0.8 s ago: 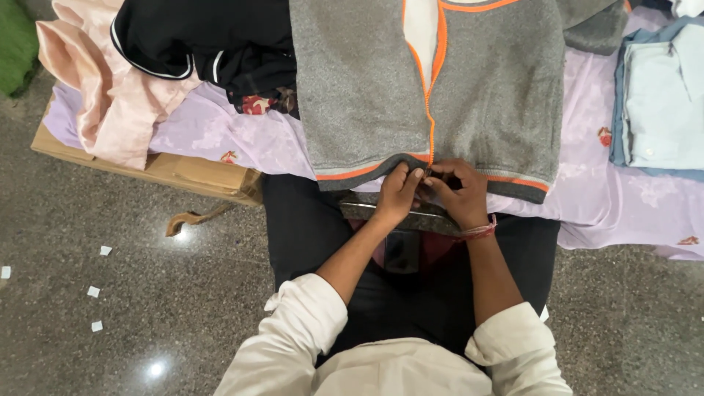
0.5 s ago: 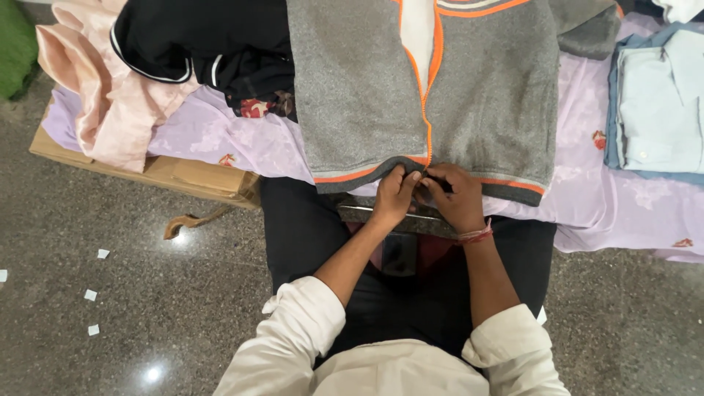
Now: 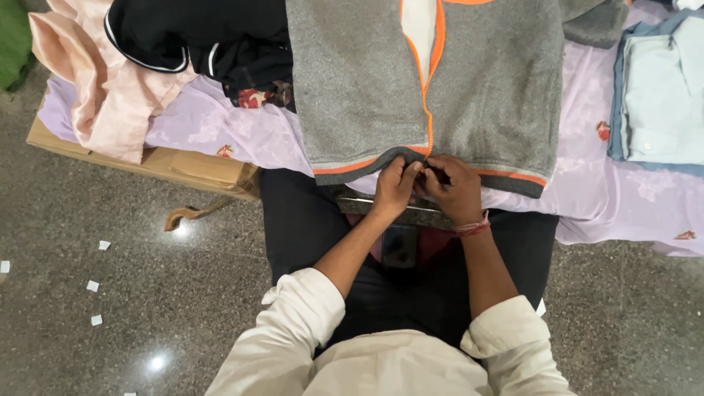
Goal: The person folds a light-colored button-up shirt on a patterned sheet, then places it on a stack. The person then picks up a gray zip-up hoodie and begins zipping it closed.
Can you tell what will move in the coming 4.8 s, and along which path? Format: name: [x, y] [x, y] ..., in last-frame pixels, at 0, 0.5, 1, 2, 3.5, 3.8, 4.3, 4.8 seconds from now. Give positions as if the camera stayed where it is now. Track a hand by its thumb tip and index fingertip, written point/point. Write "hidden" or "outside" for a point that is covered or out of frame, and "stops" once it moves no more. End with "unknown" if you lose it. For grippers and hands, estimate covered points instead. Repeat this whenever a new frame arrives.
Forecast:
left hand: [419, 164]/[418, 172] [418, 164]/[417, 173] [420, 176]/[418, 183] [423, 177]/[419, 185] [426, 180]/[423, 184] [421, 172]/[418, 181] [421, 176]/[414, 187] [416, 169]/[418, 176]
right hand: [429, 170]/[432, 160] [431, 168]/[433, 164] [427, 171]/[429, 166] [430, 172]/[432, 169] [434, 166]/[434, 166] [443, 164]/[434, 138] [441, 173]/[432, 138] [425, 169]/[430, 164]

